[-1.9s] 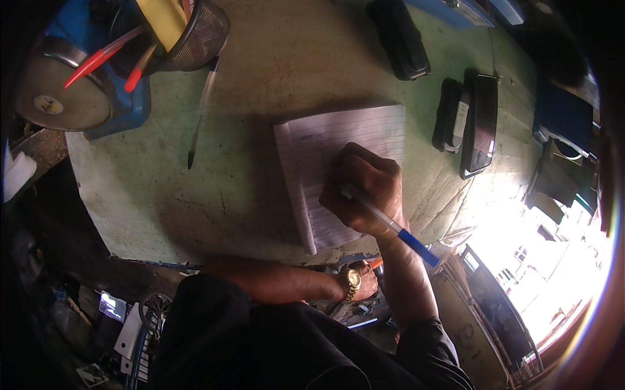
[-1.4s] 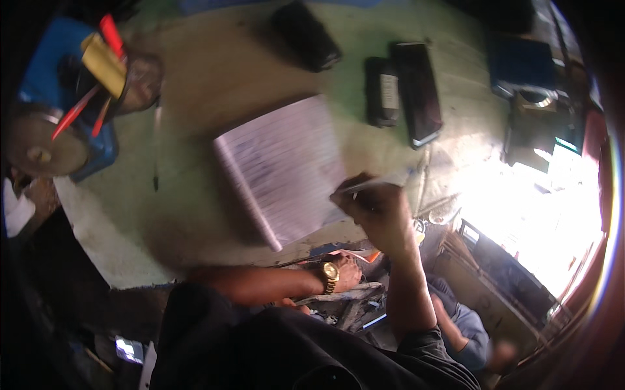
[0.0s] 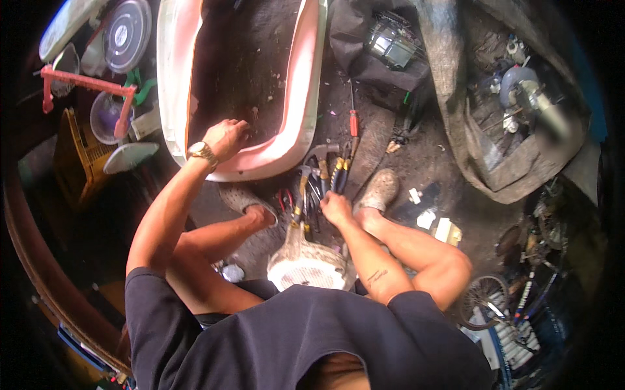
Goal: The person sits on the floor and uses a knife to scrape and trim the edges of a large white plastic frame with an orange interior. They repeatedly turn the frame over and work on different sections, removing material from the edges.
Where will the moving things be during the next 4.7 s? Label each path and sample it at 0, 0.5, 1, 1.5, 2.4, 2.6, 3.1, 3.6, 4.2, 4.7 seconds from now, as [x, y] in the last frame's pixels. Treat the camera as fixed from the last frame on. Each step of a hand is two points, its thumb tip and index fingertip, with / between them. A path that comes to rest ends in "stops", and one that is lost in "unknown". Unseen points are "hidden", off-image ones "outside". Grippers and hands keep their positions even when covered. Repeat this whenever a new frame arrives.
white plastic frame with orange lining: [242, 78] [253, 62] [246, 67] [223, 84] [229, 76] [237, 76] [237, 76] [235, 77] [230, 117] [242, 134]
knife with steel blade: hidden [327, 185] [346, 162] [295, 177] [386, 171] [351, 167] [356, 136] [348, 168] [330, 143] [319, 210]
left hand: [242, 135]/[244, 127] [163, 124]/[168, 132] [185, 151]/[188, 142] [181, 198]/[179, 184] [275, 177]/[268, 167] [289, 183]/[280, 179] [299, 194]/[293, 188] [292, 154]/[268, 136] [278, 180]/[268, 178] [246, 241]/[259, 224]
right hand: [323, 201]/[327, 200] [327, 204]/[335, 198] [329, 177]/[329, 172] [278, 195]/[284, 169] [363, 182]/[361, 169] [340, 176]/[341, 181] [349, 147]/[351, 145] [337, 180]/[340, 178] [312, 156]/[332, 144] [299, 230]/[304, 197]

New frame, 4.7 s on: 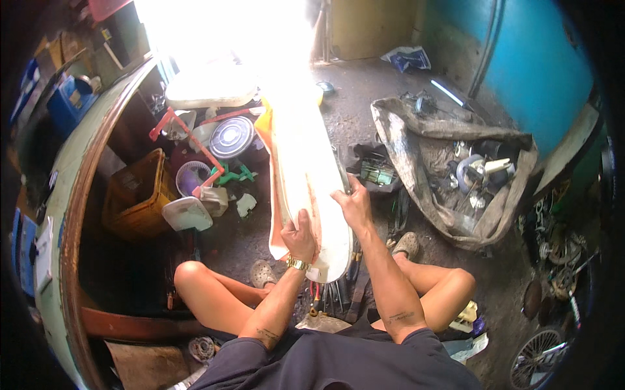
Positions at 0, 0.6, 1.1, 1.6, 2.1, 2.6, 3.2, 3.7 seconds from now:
white plastic frame with orange lining: [305, 180] [311, 190] [310, 194] [301, 225] [308, 222] [311, 213] [303, 164] [280, 168]
knife with steel blade: [345, 179] [351, 200] [359, 199] [394, 187] [420, 178] [438, 171] [459, 147] [450, 150]
left hand: [303, 210]/[309, 214] [304, 224]/[305, 221] [265, 177]/[259, 172] [297, 198]/[287, 174] [291, 210]/[285, 206] [307, 199]/[303, 195] [255, 197]/[251, 196] [276, 162]/[270, 155]
right hand: [336, 192]/[338, 180] [342, 217]/[344, 200] [355, 215]/[352, 190] [355, 230]/[341, 213] [377, 179]/[385, 160] [431, 179]/[435, 175] [450, 151]/[451, 146] [440, 159]/[440, 152]

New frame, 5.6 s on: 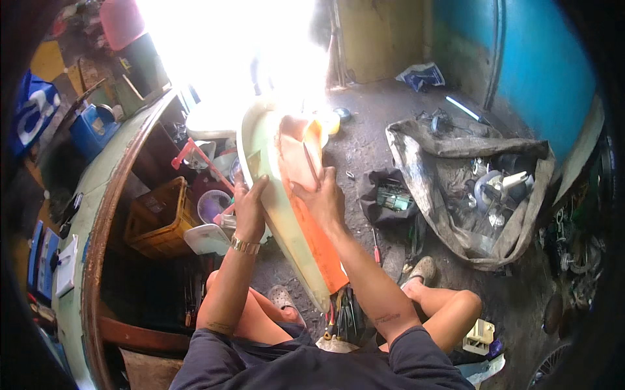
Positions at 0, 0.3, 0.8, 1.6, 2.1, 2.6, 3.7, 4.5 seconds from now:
white plastic frame with orange lining: [293, 200] [277, 213] [258, 227] [270, 254] [279, 275] stops
knife with steel blade: [312, 170] [299, 174] [274, 185] [251, 215] [264, 238] [341, 274] [338, 275] [325, 277]
left hand: [265, 173]/[256, 160] [250, 199]/[246, 182] [221, 217]/[218, 202] [229, 305]/[235, 304] [268, 271]/[260, 257] [292, 278]/[278, 277] [308, 245]/[299, 249] [312, 248]/[305, 253]
right hand: [293, 183]/[319, 175] [275, 196]/[298, 180] [251, 210]/[262, 199] [260, 248]/[255, 220] [268, 258]/[268, 248] [347, 279]/[350, 274] [355, 286]/[339, 276] [337, 287]/[333, 279]

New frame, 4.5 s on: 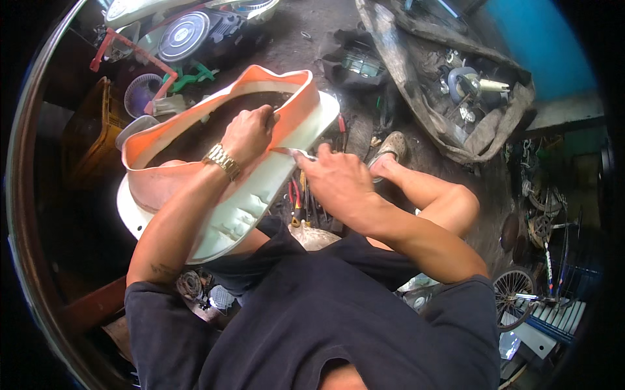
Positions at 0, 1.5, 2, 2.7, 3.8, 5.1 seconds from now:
white plastic frame with orange lining: [229, 164] [237, 161] [222, 156] [231, 153] [272, 107] [261, 188]
knife with steel blade: [298, 154] [308, 165] [295, 148] [328, 123] [392, 83] [363, 172]
left hand: [276, 116]/[265, 124] [291, 129]/[281, 132] [285, 128]/[278, 128] [276, 127]/[266, 130] [170, 84]/[159, 98] [331, 141]/[300, 154]
right hand: [316, 167]/[308, 156] [328, 173]/[316, 164] [304, 157]/[291, 147] [331, 131]/[324, 120] [404, 95]/[392, 89] [385, 187]/[376, 177]

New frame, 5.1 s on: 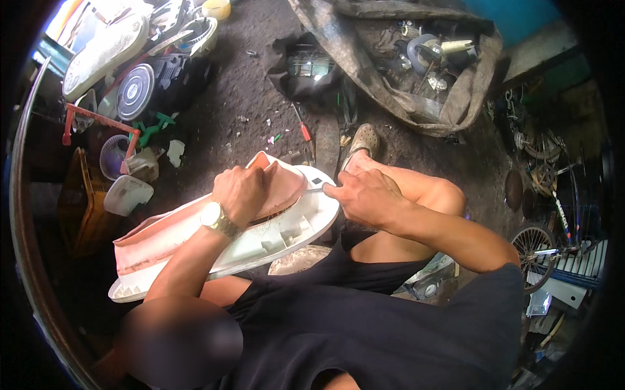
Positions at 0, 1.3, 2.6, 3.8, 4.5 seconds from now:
white plastic frame with orange lining: [223, 232] [180, 218] [231, 202] [239, 83] [240, 84]
knife with steel blade: [320, 190] [283, 201] [324, 172] [258, 134] hidden
left hand: [277, 169]/[254, 188] [270, 203]/[256, 215] [262, 239]/[273, 222] [234, 130]/[232, 123] [238, 124]/[231, 111]
right hand: [347, 200]/[335, 191] [298, 206]/[300, 201] [330, 181]/[330, 185] [262, 140]/[268, 139] [271, 151]/[277, 145]

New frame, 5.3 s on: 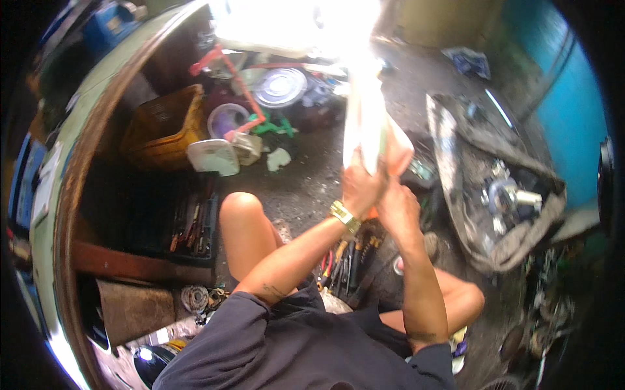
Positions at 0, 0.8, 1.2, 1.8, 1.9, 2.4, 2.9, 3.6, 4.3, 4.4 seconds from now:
white plastic frame with orange lining: [374, 136] [371, 137] [387, 145] [365, 133] [362, 128] [348, 132] [362, 134] [352, 133] [351, 159] [346, 162]
knife with steel blade: hidden hidden hidden [402, 168] [412, 162] [467, 157] [390, 109] [378, 122] [371, 191] [364, 201]
left hand: [384, 155]/[370, 142] [357, 164]/[353, 150] [367, 173]/[366, 157] [358, 121]/[347, 111] [357, 117]/[344, 108] [337, 107]/[334, 104] [357, 124]/[357, 119] [346, 159]/[344, 152] [332, 161]/[329, 157] [328, 166]/[326, 163]
right hand: [383, 187]/[391, 184] [370, 195]/[376, 192] [380, 212]/[386, 208] [396, 187]/[398, 189] [415, 181]/[413, 182] [461, 171]/[444, 174] [378, 119]/[385, 119] [372, 140]/[378, 138] [361, 205]/[361, 194] [355, 215]/[356, 203]

